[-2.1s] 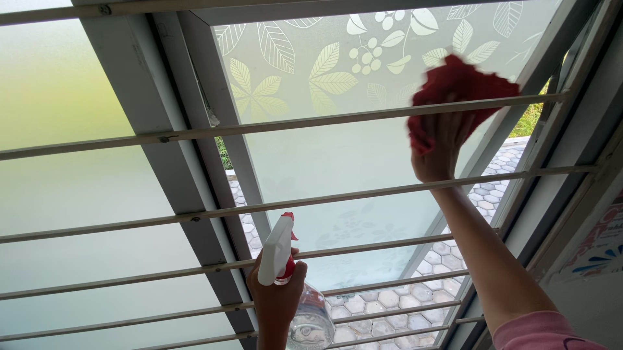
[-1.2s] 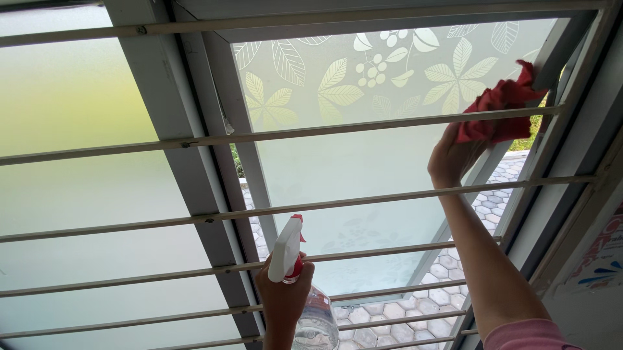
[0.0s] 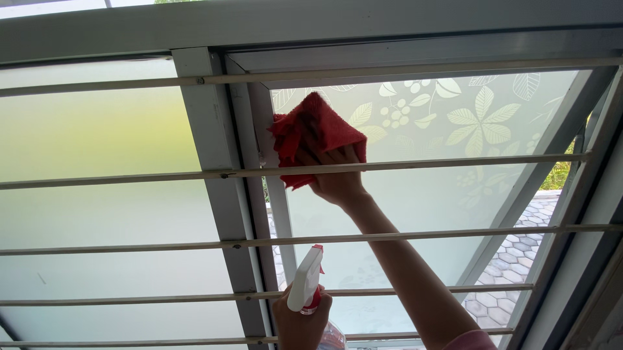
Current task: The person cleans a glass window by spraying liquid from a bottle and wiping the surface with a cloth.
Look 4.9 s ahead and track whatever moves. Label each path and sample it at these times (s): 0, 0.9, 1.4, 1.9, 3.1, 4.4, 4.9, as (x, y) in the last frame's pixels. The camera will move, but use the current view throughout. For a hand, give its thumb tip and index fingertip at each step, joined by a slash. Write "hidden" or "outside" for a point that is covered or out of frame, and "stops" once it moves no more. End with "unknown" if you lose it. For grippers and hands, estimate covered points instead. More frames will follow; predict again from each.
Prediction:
clear spray bottle with white and red trigger: (314, 306) (314, 305) (316, 309) (316, 319) (320, 341) outside outside
red cleaning cloth: (313, 138) (348, 124) (491, 147) (431, 158) (344, 240) (415, 218) (331, 262)
left hand: (324, 295)/(317, 281) (324, 297)/(319, 287) (327, 295)/(323, 293) (325, 294)/(321, 290) (328, 325)/(317, 292) (344, 344)/(336, 321) (346, 336)/(338, 330)
right hand: (300, 168)/(295, 152) (335, 148)/(333, 128) (428, 152)/(477, 149) (407, 178)/(410, 156) (345, 256)/(335, 250) (398, 231)/(404, 215) (347, 260)/(332, 250)

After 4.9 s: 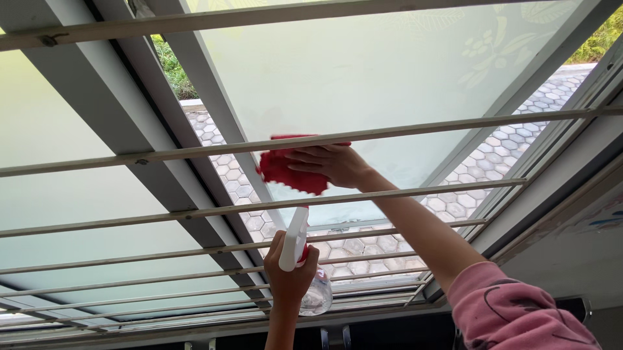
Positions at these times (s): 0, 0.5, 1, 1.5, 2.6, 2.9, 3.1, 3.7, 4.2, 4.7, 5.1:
clear spray bottle with white and red trigger: (306, 265) (309, 264) (305, 265) (305, 262) (305, 266) (306, 265) (306, 263) (309, 263) (300, 265) (295, 272) (297, 294)
red cleaning cloth: (296, 163) (456, 70) (324, 145) (378, 85) (283, 134) (328, 188) (352, 140) (357, 173) (350, 177) (360, 201) (375, 223)
left hand: (311, 246)/(302, 241) (311, 245)/(303, 238) (311, 246)/(301, 240) (312, 246)/(302, 235) (309, 248)/(301, 229) (310, 248)/(301, 227) (309, 246)/(299, 225) (312, 245)/(303, 236) (306, 250)/(297, 225) (302, 256)/(294, 232) (306, 271)/(298, 258)
right hand: (316, 160)/(297, 150) (395, 101)/(446, 80) (328, 152)/(317, 138) (344, 116)/(368, 87) (295, 149)/(276, 139) (342, 188)/(321, 190) (356, 152)/(339, 146) (375, 158)/(364, 168) (356, 161)/(354, 170) (360, 184)/(366, 198) (369, 211)/(375, 236)

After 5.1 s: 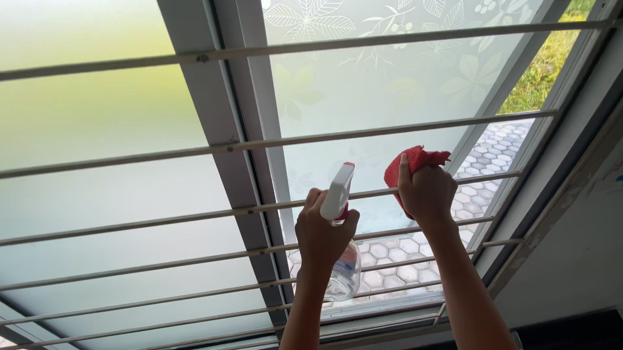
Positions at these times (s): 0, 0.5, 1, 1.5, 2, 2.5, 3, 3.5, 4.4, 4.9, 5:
clear spray bottle with white and red trigger: (341, 238) (343, 266) outside outside outside outside outside outside outside outside outside
red cleaning cloth: (411, 170) (432, 174) (488, 294) (486, 334) outside outside outside outside (402, 345) (394, 309) (396, 309)
left hand: (349, 211)/(339, 198) (356, 232)/(342, 222) outside/(394, 321) outside outside outside outside outside outside outside/(322, 330) outside/(325, 326)
right hand: (404, 156)/(412, 187) (438, 164)/(436, 173) (513, 307)/(502, 271) (498, 333)/(485, 306) outside outside outside outside (415, 339)/(404, 323) (406, 308)/(398, 293) (407, 309)/(400, 293)

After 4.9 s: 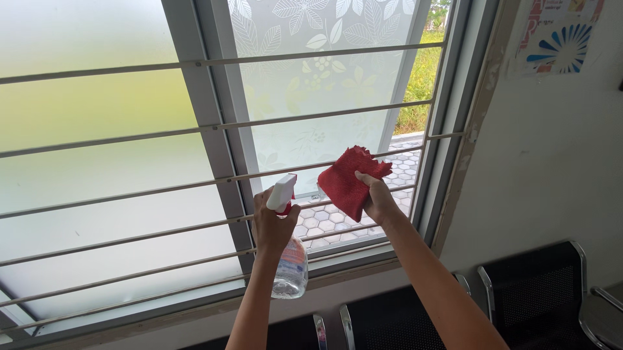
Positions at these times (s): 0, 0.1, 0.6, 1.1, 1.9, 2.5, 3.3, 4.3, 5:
clear spray bottle with white and red trigger: (287, 245) (289, 245) (281, 252) (283, 247) (275, 226) (275, 223) stops
red cleaning cloth: (350, 180) (352, 181) (351, 202) (360, 183) (343, 103) (283, 151) (370, 92) (347, 109) (352, 109)
left hand: (296, 208)/(278, 188) (299, 210)/(281, 188) (290, 213)/(276, 196) (292, 210)/(283, 200) (276, 202)/(272, 206) (277, 202)/(272, 199) stops
right hand: (359, 172)/(353, 168) (361, 173)/(356, 169) (364, 188)/(360, 186) (364, 176)/(364, 171) (315, 111)/(336, 96) (292, 154)/(280, 150) (342, 110)/(354, 93) (335, 130)/(334, 113) (339, 131)/(337, 119)

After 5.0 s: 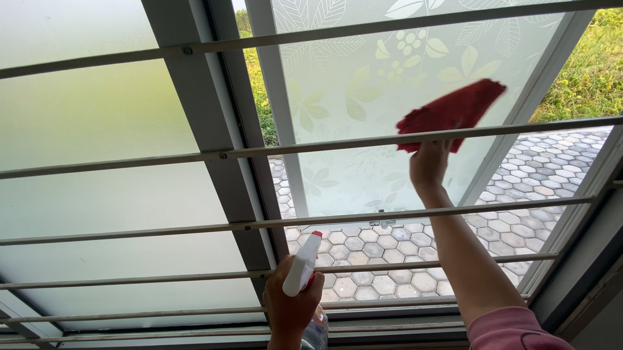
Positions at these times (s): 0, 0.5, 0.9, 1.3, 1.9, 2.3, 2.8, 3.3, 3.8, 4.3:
red cleaning cloth: (448, 115) (475, 96) (333, 187) (347, 125) (438, 83) (410, 110) (470, 101) (320, 133) (450, 77) (421, 100)
right hand: (422, 147)/(420, 129) (440, 132)/(453, 96) (351, 189)/(333, 187) (357, 149)/(335, 136) (414, 121)/(421, 95) (393, 148)/(382, 153) (440, 138)/(442, 102) (329, 143)/(313, 135) (396, 108)/(401, 82) (405, 117)/(401, 99)

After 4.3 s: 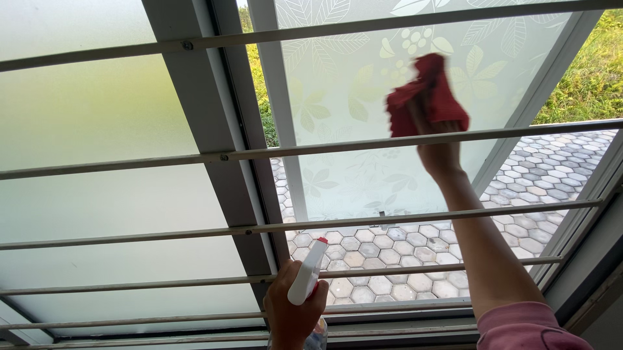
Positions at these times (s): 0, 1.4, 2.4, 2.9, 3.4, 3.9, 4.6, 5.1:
clear spray bottle with white and red trigger: (310, 301) (317, 337) outside outside (357, 337) (358, 329) stops
red cleaning cloth: (425, 100) (482, 288) (444, 342) (438, 244) (461, 185) (327, 209) (338, 203) (338, 217)
left hand: (320, 281)/(308, 279) (324, 299)/(304, 270) outside (363, 317)/(356, 296) (356, 302)/(351, 302) stops
right hand: (409, 117)/(405, 99) (505, 298)/(495, 276) (453, 343)/(448, 327) (438, 243)/(437, 233) (435, 185)/(456, 177) (333, 217)/(320, 209) (347, 214)/(338, 203) (341, 222)/(337, 212)

